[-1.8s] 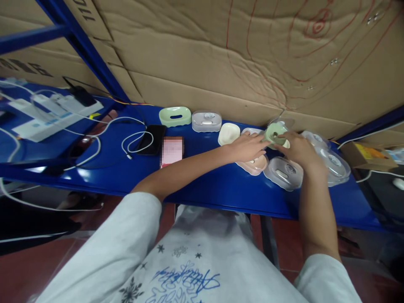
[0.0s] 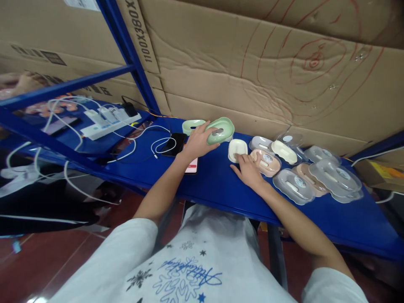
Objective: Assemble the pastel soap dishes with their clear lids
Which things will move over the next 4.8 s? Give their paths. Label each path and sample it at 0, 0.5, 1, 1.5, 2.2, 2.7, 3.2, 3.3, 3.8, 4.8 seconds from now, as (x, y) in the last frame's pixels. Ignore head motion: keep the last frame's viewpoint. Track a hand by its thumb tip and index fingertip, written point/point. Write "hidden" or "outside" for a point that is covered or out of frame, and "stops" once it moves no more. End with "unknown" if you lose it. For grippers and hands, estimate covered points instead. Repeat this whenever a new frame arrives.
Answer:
green soap dish: (220, 130) (228, 145) (229, 150) (232, 149) (229, 160) (231, 160) (225, 160) stops
cream drip tray: (238, 151) (225, 167) (223, 166) (222, 167) (222, 167) hidden hidden hidden hidden hidden
green soap dish: (193, 127) (193, 127) (193, 127) (193, 127) (193, 127) (193, 127) (193, 127) (193, 127) (203, 125) (217, 137)
cream drip tray: (284, 152) (284, 152) (284, 152) (284, 152) (284, 152) (284, 152) (284, 152) (284, 152) (284, 152) (277, 148)
left hand: (218, 145)/(217, 130) (222, 157)/(227, 142) (226, 159)/(227, 150) (227, 145)/(223, 152) (228, 161)/(232, 149) (227, 176)/(234, 151) (220, 152)/(224, 139) (210, 137)/(213, 131) (199, 133)/(201, 130) (212, 142)/(212, 140)
right hand: (231, 165)/(233, 156) (225, 182)/(233, 178) (232, 173)/(228, 171) (232, 171)/(230, 156) (233, 171)/(229, 161) (232, 171)/(225, 162) (232, 171)/(221, 165) (233, 171)/(221, 165) (232, 170)/(224, 157) (278, 147)/(277, 140)

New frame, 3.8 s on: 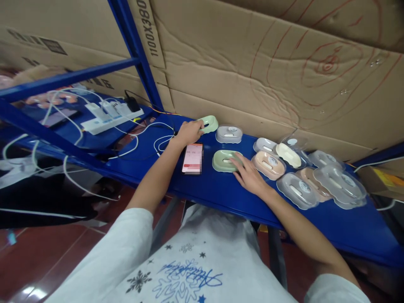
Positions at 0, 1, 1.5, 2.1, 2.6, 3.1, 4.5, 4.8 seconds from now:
green soap dish: (208, 125) (222, 137) (203, 128) (200, 126) stops
clear lid with sticker: hidden hidden hidden (278, 138) (230, 159) (231, 161) (229, 167) (228, 164)
left hand: (203, 132)/(205, 129) (217, 142)/(216, 140) (200, 133)/(201, 131) (222, 173)/(233, 149) (222, 173)/(236, 144) (221, 175)/(236, 149) (224, 175)/(233, 151) (223, 175)/(231, 152)
right hand: (235, 172)/(229, 158) (283, 150)/(282, 143) unknown

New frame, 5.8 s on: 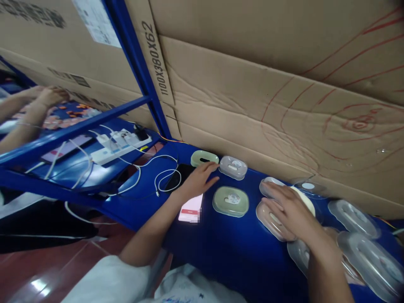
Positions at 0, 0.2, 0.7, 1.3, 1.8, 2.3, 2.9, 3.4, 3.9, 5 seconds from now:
green soap dish: (205, 159) (205, 161) (205, 160) (229, 179) (230, 180) (231, 184) stops
grey soap dish: (270, 186) (270, 186) (270, 186) (270, 187) (266, 180) (250, 200) (268, 235) (242, 232) (243, 232) (240, 236)
left hand: (217, 179)/(220, 166) (202, 169)/(207, 161) (204, 168)/(205, 163) (226, 189)/(231, 186) (228, 190)/(231, 186) (247, 214)/(251, 187) (235, 260)/(242, 227) (227, 255)/(240, 240) (227, 249)/(237, 237) (226, 249)/(236, 243)
right hand: (264, 202)/(259, 185) (286, 200)/(279, 184) (298, 200)/(296, 187) (273, 195)/(272, 192) (266, 184)/(263, 182) (255, 214)/(251, 201) (281, 258)/(277, 239) (236, 261)/(226, 247) (239, 257)/(232, 243) unknown

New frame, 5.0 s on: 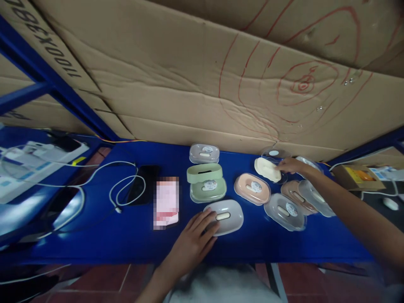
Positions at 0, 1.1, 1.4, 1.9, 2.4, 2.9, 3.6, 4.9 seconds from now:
green soap dish: (205, 173) (205, 173) (205, 173) (205, 173) (205, 173) (207, 173) (224, 232) (212, 213)
grey soap dish: (224, 217) (223, 220) (220, 224) (221, 226) (223, 225) (273, 171) (263, 173) (263, 173)
clear lid with sticker: hidden (243, 192) (225, 220) (225, 223) (228, 222) (274, 166) (266, 171) (266, 171)
clear lid with sticker: (274, 153) (274, 153) (274, 153) (274, 153) (274, 153) (274, 153) (273, 153) (245, 225)
left hand: (213, 235)/(221, 225) (210, 237)/(215, 227) (209, 239)/(212, 214) (213, 241)/(213, 211) (214, 241)/(217, 212) (199, 188)/(201, 172) (210, 249)/(221, 246) (205, 228)/(210, 220)

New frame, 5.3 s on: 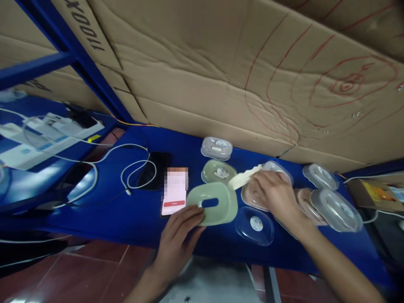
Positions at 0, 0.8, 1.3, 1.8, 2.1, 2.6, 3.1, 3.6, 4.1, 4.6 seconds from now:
green soap dish: (212, 204) (209, 197) (217, 217) (219, 217) (226, 217) (229, 214) (234, 208) (238, 175) (240, 171) (240, 171)
cream drip tray: (244, 177) (217, 220) hidden hidden hidden hidden hidden hidden hidden hidden
clear lid with sticker: (255, 226) (255, 226) (258, 228) (261, 219) (261, 212) (231, 211) (237, 205) (240, 173) (242, 168) (242, 168)
left hand: (203, 221)/(208, 213) (204, 217)/(207, 211) (210, 235)/(216, 231) (210, 232)/(216, 227) (216, 232)/(220, 204) (222, 229)/(225, 197) (216, 224)/(221, 205) (223, 222)/(230, 206) (229, 228)/(238, 220) (240, 217)/(248, 200)
right hand: (254, 177)/(249, 173) (222, 218)/(222, 205) (240, 239)/(237, 218) (255, 237)/(254, 217) (256, 232)/(257, 216) (234, 231)/(227, 218) (229, 230)/(234, 205) (244, 207)/(242, 186) (317, 175)/(320, 167) unknown

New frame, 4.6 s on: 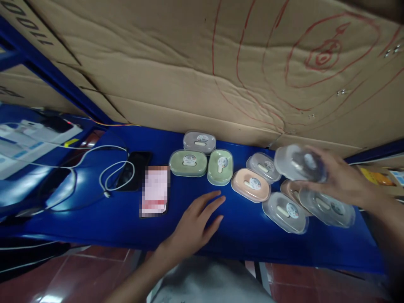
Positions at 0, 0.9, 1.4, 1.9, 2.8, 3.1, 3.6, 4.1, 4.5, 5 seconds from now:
green soap dish: (220, 167) (220, 167) (220, 167) (220, 167) (220, 167) (220, 167) (220, 167) (220, 167) (229, 165) (224, 161)
clear lid with sticker: (222, 164) (222, 164) (222, 164) (222, 164) (222, 164) (222, 164) (222, 164) (222, 162) (226, 150) (229, 148)
grey soap dish: (315, 164) (323, 162) (303, 163) (286, 164) (290, 165) stops
clear lid with sticker: (320, 162) (327, 158) (311, 160) (298, 162) (306, 168) stops
grey soap dish: (285, 213) (286, 214) (266, 227) (240, 228) (215, 213) (215, 213) (198, 200) (181, 198) stops
clear lid with sticker: (290, 210) (291, 211) (271, 226) (244, 226) (185, 188) stops
grey soap dish: (327, 207) (327, 207) (327, 207) (327, 207) (255, 219) (255, 221) (242, 204) (235, 197) stops
clear lid with sticker: (333, 206) (333, 206) (333, 206) (333, 206) (265, 210) (270, 207) (276, 216) stops
clear lid with sticker: (253, 183) (253, 183) (253, 183) (253, 183) (253, 183) (253, 183) (253, 183) (250, 170) (249, 158) (248, 159)
pink soap dish: (251, 185) (251, 185) (251, 185) (251, 185) (251, 185) (251, 185) (251, 185) (251, 185) (252, 178) (248, 175)
left hand: (218, 216)/(225, 198) (279, 239)/(298, 232) (265, 249)/(265, 237) (249, 253)/(247, 230) (220, 235)/(223, 224) (217, 230)/(222, 222) (196, 226)/(209, 218) (226, 177)/(221, 160) (225, 161)/(221, 151) (228, 176)/(231, 167)

